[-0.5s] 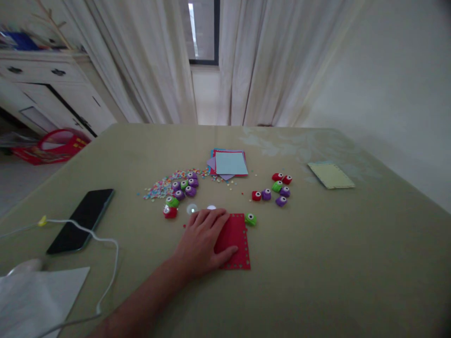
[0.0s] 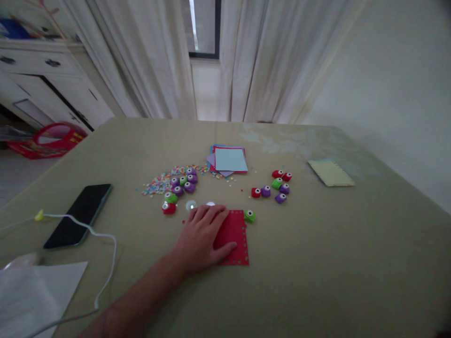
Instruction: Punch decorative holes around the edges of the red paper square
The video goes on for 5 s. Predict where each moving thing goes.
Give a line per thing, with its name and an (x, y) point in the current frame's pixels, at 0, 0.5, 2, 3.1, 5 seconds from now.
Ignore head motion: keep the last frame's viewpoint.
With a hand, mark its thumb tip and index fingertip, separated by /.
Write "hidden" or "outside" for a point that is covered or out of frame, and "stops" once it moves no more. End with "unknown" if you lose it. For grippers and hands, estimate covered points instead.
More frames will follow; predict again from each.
red paper square: (224, 238) (225, 236) (231, 243) (228, 240) (269, 249)
left hand: (232, 241)/(230, 212) (233, 246)/(239, 218) (216, 252)/(233, 234) (208, 211)/(233, 226) (233, 230)/(235, 235)

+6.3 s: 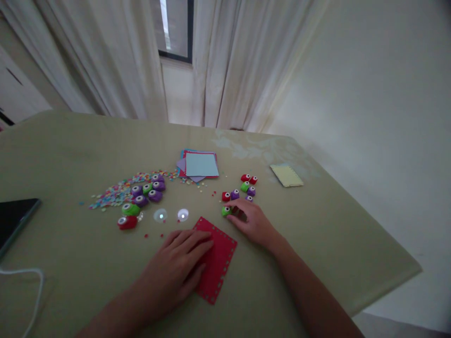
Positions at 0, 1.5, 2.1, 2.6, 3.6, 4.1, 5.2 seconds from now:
red paper square: (209, 257) (199, 245) (198, 244) (198, 244) (201, 245) stops
green craft punch: (227, 211) (222, 223) (223, 221) (222, 222) (219, 223) (219, 224) hidden
left hand: (197, 259)/(216, 245) (197, 258)/(202, 221) (198, 256)/(202, 222) (200, 257)/(203, 223) (202, 258)/(206, 224) (201, 258)/(206, 225) (243, 222)/(250, 207)
right hand: (228, 216)/(224, 208) (224, 227)/(223, 219) (224, 227)/(223, 218) (223, 229)/(223, 219) (222, 227)/(217, 219) (223, 228)/(217, 221) (225, 232)/(217, 226)

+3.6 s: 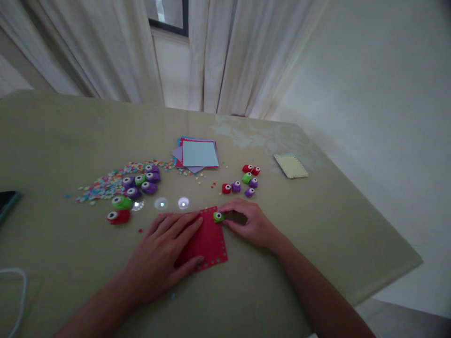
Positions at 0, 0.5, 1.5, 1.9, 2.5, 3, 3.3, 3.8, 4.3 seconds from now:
red paper square: (199, 241) (199, 241) (199, 247) (199, 247) (199, 247) (197, 244) (197, 246) (198, 261) (203, 255)
green craft punch: (218, 217) (219, 219) hidden hidden hidden (234, 209) (235, 205) (237, 197) (237, 197)
red craft punch: (118, 217) (118, 217) (118, 217) (118, 217) (118, 217) (118, 217) (118, 217) (123, 215) (227, 211)
left hand: (201, 253)/(205, 219) (200, 253)/(205, 219) (246, 219)/(253, 203) (264, 211)/(264, 215) (246, 224)/(253, 210) (197, 239)/(203, 216) (202, 248)/(206, 220) (201, 276)/(210, 243) (211, 266)/(215, 230)

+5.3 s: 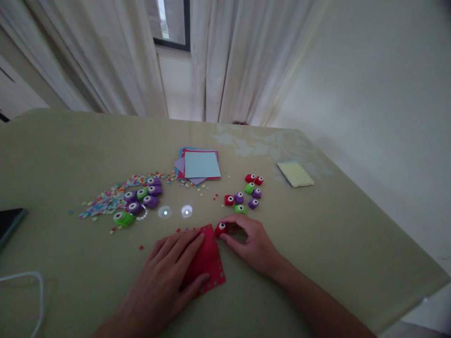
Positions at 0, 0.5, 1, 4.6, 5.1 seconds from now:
left hand: (201, 267)/(206, 236) (202, 268)/(207, 236) (202, 267)/(206, 235) (265, 203)/(263, 214) (244, 202)/(255, 207)
right hand: (222, 235)/(219, 225) (221, 237)/(219, 228) (220, 237)/(219, 227) (217, 176)/(214, 179) (250, 192)/(251, 202)

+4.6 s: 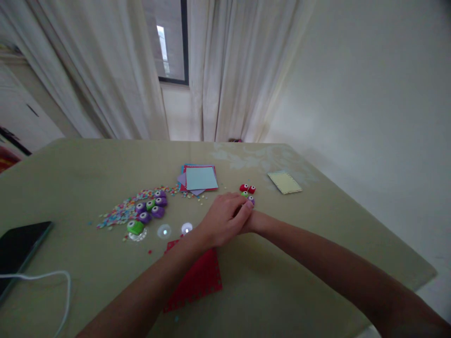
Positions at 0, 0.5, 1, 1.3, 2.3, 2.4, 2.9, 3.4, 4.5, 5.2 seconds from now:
red paper square: (193, 271) (193, 271) (193, 271) (191, 272) (190, 284) (192, 283) (191, 279) (192, 276) (194, 270) (189, 279)
red craft punch: hidden hidden hidden (226, 233) hidden hidden hidden (229, 216) stops
purple craft punch: (157, 212) (157, 212) (157, 212) (157, 212) (157, 212) (157, 212) (216, 224) (216, 238) (211, 239) hidden
left hand: (252, 202)/(253, 214) (235, 204)/(246, 209) (218, 216)/(222, 203) (200, 250)/(201, 232) (201, 284)/(210, 250) (201, 284)/(209, 247) (201, 278)/(205, 247) (201, 276)/(205, 243) (199, 273)/(208, 242) (226, 249)/(233, 224)
right hand: (213, 185)/(211, 188) (241, 197)/(243, 205) unknown

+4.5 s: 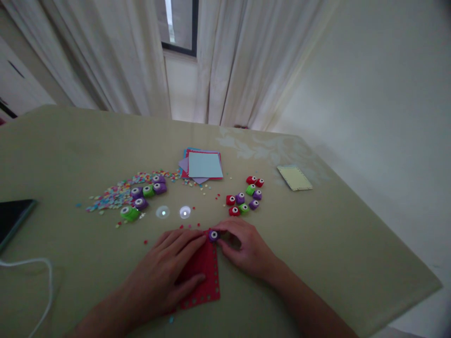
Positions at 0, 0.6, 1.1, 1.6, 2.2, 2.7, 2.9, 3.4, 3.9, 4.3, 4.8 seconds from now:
red paper square: (193, 267) (188, 279) (188, 279) (188, 279) (182, 277) (185, 269) (193, 233) (216, 240) (202, 249) (194, 261) (195, 262)
purple craft punch: (214, 236) hidden hidden hidden (224, 221) stops
left hand: (198, 269)/(210, 237) (233, 253)/(242, 224) (255, 225)/(256, 214) (251, 242)/(248, 211) (201, 256)/(196, 228) (190, 254)/(187, 228) (182, 235)/(177, 219) (154, 222)/(164, 227) unknown

